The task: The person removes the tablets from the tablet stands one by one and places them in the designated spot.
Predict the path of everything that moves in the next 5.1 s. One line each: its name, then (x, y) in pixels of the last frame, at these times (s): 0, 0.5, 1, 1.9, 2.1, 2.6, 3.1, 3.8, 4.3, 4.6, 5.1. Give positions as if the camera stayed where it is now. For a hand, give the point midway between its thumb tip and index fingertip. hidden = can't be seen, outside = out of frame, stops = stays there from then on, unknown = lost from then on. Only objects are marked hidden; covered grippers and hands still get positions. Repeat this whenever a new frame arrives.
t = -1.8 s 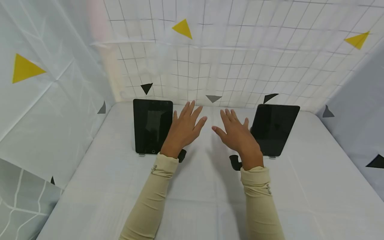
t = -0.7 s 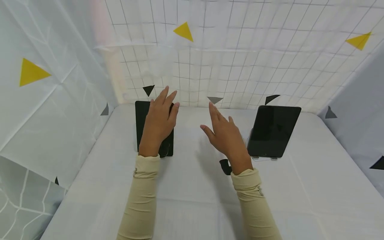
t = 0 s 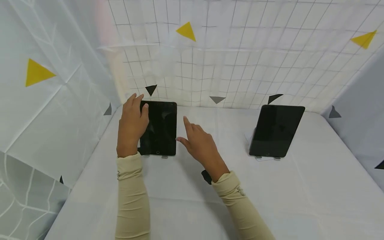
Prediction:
black tablet: (158, 128) (158, 128) (158, 128) (157, 128) (158, 128) (164, 125) (172, 122) (185, 123) (195, 125) (199, 128) (202, 135)
left hand: (148, 100) (139, 115) (142, 120) (140, 122) (140, 122) (145, 119) (156, 115) (167, 117) (178, 119) (184, 121) (189, 127)
right hand: (184, 129) (179, 136) (179, 142) (179, 139) (180, 139) (186, 136) (195, 132) (207, 134) (217, 134) (220, 136) (223, 141)

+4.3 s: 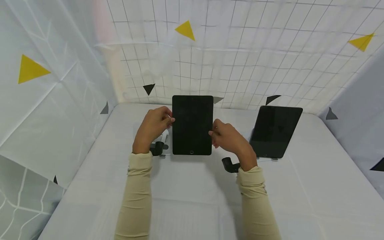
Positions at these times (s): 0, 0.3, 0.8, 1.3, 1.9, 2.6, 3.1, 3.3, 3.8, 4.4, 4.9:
black tablet: (193, 125) (197, 128) (200, 136) (199, 140) (199, 146) (197, 148) (195, 152) (195, 153) (193, 156) stops
left hand: (176, 119) (182, 121) (187, 127) (188, 132) (186, 140) (185, 139) (186, 142) (186, 143) (187, 146) (186, 147) (185, 149)
right hand: (215, 134) (218, 136) (221, 141) (220, 146) (219, 151) (218, 153) (216, 155) (215, 156) (213, 159) stops

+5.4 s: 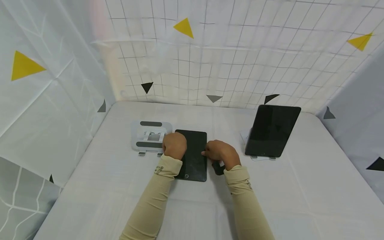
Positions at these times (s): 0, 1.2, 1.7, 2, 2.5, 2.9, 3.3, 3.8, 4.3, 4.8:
right hand: (210, 157) (263, 120) (295, 126) (296, 135) (295, 139) (296, 138) (296, 138) (297, 137) (300, 141) (300, 139)

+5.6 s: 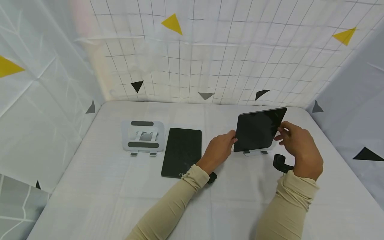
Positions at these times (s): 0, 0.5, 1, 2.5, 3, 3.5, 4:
black tablet: (258, 130) (255, 126) (246, 116) (226, 121) (224, 130) (225, 135) (221, 135)
left hand: (240, 140) (237, 137) (226, 126) (209, 128) (208, 134) (208, 139) (206, 140)
right hand: (283, 132) (281, 127) (274, 118) (250, 123) (247, 130) (246, 133) (244, 133)

